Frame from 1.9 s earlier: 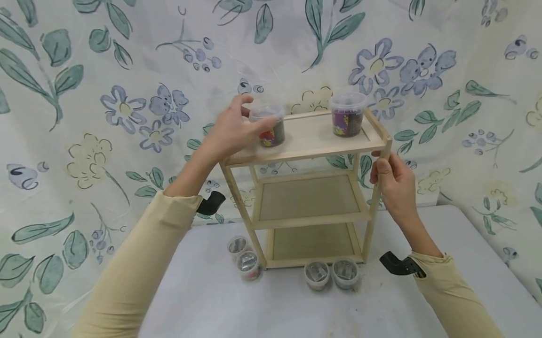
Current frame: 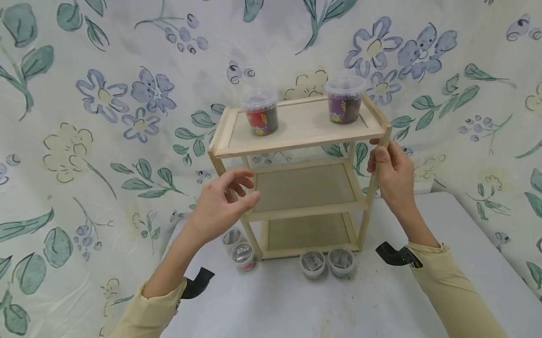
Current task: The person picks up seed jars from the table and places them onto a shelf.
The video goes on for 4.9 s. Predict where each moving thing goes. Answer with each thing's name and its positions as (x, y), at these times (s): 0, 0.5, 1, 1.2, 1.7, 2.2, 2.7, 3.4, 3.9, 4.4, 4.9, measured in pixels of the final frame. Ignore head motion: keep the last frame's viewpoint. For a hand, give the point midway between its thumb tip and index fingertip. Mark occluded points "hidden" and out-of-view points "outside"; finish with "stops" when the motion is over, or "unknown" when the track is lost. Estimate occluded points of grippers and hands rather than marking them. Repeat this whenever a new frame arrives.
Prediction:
left hand: (244, 186) (255, 212) (270, 236) (280, 247) (284, 252) (285, 252) (293, 255) (299, 258) stops

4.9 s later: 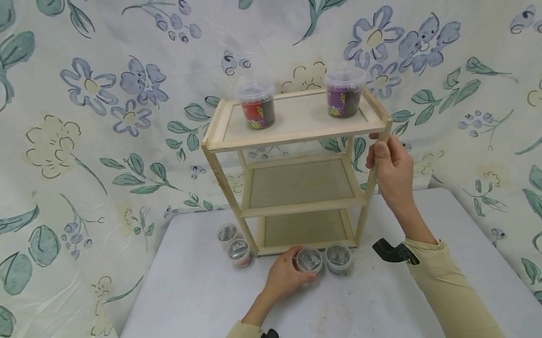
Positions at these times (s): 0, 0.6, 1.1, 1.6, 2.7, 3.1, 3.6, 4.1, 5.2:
small seed jar with orange label: (309, 262) (307, 259) (309, 252) (310, 248) (312, 208) (317, 185) (325, 165) (331, 163) (336, 166)
left hand: (295, 258) (294, 257) (296, 249) (298, 246) (299, 208) (304, 182) (313, 162) (320, 162) (323, 166)

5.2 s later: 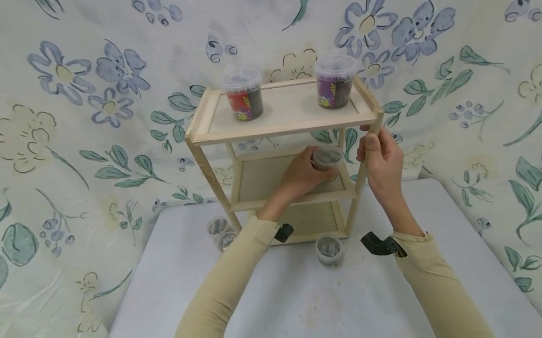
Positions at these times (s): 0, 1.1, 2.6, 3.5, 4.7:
left hand: (314, 159) (310, 157) (293, 225) (309, 239) (315, 245)

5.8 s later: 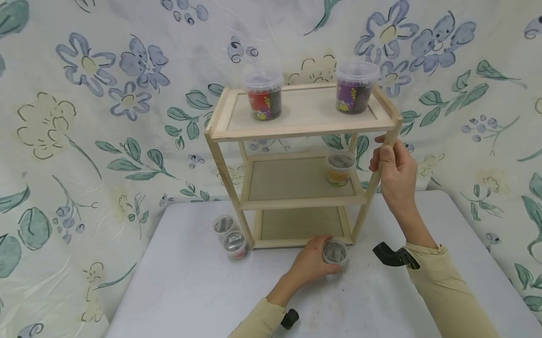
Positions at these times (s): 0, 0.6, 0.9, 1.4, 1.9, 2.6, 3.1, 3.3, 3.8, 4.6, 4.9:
small seed jar with green label: (335, 253) (335, 253) (337, 254) (336, 253) (336, 247) (333, 239) (329, 232) (325, 226) (315, 207) (280, 172) (274, 171)
left hand: (322, 250) (322, 251) (324, 250) (323, 249) (323, 244) (322, 236) (316, 230) (314, 224) (302, 204) (268, 166) (261, 164)

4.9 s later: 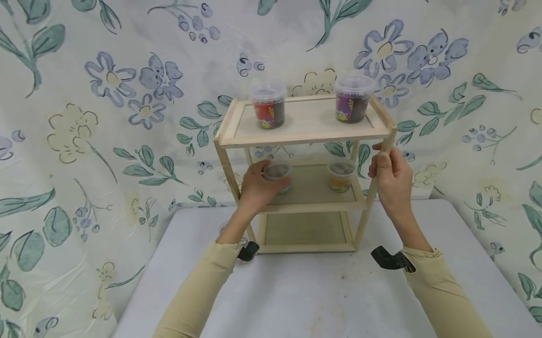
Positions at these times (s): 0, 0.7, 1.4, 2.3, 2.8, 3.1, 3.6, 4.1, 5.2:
left hand: (266, 170) (264, 170) (262, 170) (260, 176) (260, 183) (261, 191) (256, 209) (242, 227) (224, 240)

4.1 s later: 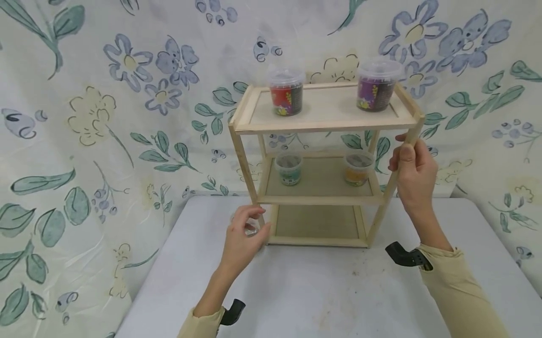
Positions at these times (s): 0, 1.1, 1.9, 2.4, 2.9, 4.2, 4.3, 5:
small seed jar with red label: (252, 228) (252, 228) (252, 236) (252, 236) (252, 236) (287, 255) (294, 253) (317, 233)
left hand: (254, 217) (236, 229) (238, 234) (239, 234) (238, 235) (273, 251) (280, 250) (302, 229)

